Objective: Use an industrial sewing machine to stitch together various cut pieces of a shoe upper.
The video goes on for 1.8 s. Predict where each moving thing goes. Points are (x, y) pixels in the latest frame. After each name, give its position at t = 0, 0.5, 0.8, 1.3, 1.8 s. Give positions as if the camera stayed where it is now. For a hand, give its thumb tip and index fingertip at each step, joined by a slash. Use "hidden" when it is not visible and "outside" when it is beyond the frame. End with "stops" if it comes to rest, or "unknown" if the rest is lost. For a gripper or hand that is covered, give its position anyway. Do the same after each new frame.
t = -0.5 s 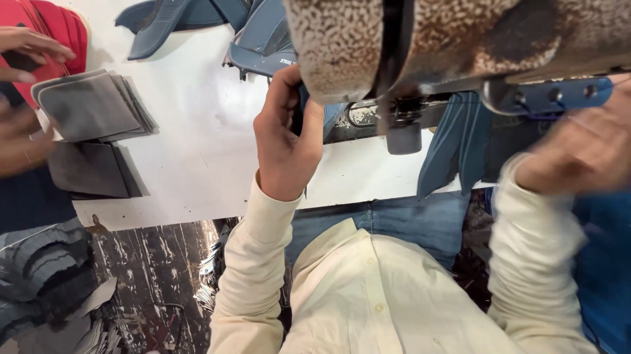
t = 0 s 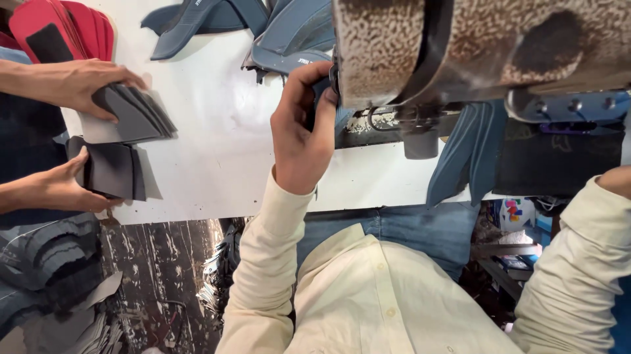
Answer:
blue shoe upper piece: (329, 106) (316, 95) (335, 134) (349, 160) (342, 136)
left hand: (331, 94)/(332, 74) (332, 90)/(339, 47) (331, 97)/(326, 92) (332, 113)/(319, 86) (342, 169)/(315, 129)

